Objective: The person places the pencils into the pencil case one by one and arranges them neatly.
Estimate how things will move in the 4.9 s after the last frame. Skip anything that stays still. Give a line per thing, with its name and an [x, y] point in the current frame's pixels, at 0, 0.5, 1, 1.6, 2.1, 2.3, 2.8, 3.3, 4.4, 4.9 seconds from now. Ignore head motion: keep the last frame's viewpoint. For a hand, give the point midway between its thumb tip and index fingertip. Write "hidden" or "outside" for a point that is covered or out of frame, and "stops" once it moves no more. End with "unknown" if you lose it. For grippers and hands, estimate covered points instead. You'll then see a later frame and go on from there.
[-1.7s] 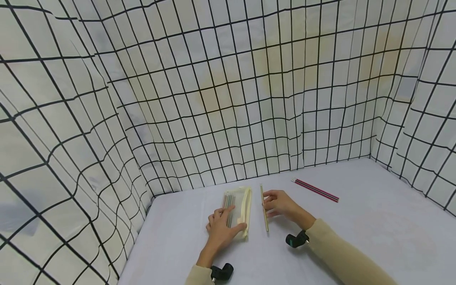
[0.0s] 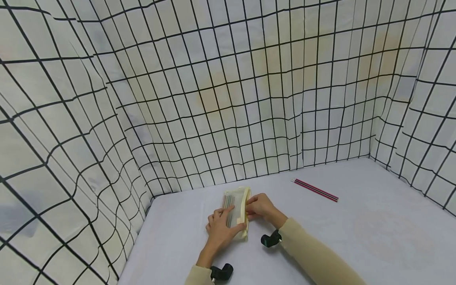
right hand: [237, 206] [242, 204] [257, 191] [274, 189] [285, 186] [288, 186] [294, 187] [298, 189] stops

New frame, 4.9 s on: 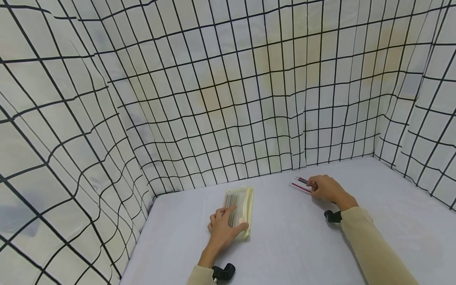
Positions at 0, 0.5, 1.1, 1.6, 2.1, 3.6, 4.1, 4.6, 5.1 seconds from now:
red pencil: [312, 193] [310, 192] [298, 192] [289, 191] [283, 195] [263, 215] [257, 217] [252, 215] [249, 215]
right hand: [300, 190] [295, 187] [284, 184] [276, 185] [271, 186] [252, 206] [246, 207] [241, 203] [239, 203]

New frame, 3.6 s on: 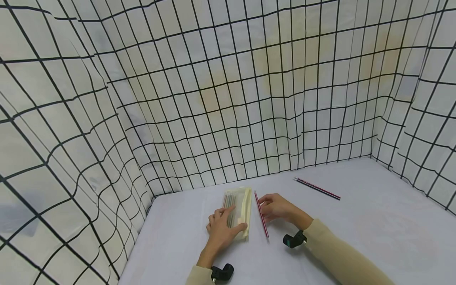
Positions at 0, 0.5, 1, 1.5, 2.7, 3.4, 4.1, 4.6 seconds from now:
red pencil: [261, 215] [256, 217] [251, 215] [248, 215] hidden hidden hidden hidden
right hand: [250, 207] [245, 208] [240, 204] [238, 204] [255, 193] [285, 186] [301, 184] [305, 186]

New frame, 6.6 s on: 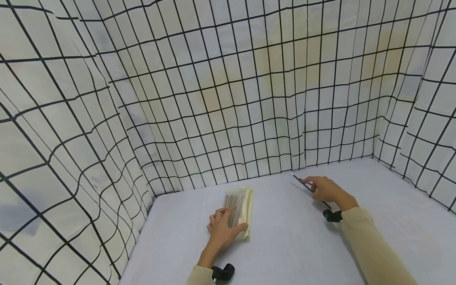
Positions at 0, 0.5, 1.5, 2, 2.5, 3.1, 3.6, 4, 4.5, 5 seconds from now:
dark blue pencil: [313, 192] [308, 191] [291, 197] [284, 199] [280, 203] [274, 208] [265, 215] [257, 214] [250, 215] hidden
right hand: [298, 189] [294, 188] [278, 188] [272, 191] [268, 194] [263, 199] [254, 207] [247, 206] [241, 204] [239, 205]

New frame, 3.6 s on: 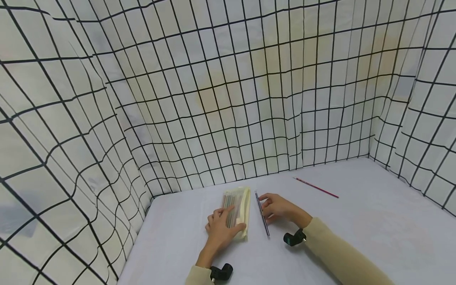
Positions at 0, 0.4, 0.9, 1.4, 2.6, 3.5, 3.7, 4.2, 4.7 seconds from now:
dark blue pencil: [262, 215] [255, 214] [248, 215] hidden hidden hidden hidden hidden hidden
right hand: [252, 206] [245, 206] [239, 204] [237, 205] [267, 189] [292, 186] [296, 185] [303, 185] [305, 187]

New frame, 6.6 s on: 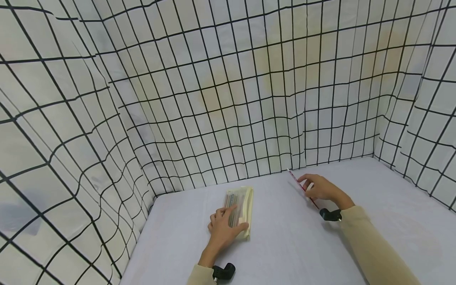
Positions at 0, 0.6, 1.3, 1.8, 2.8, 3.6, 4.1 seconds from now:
red pencil: [305, 191] [296, 193] [287, 195] [281, 199] [263, 212] [251, 214] hidden
right hand: [291, 187] [284, 186] [276, 189] [270, 192] [253, 206] [240, 204] [238, 205]

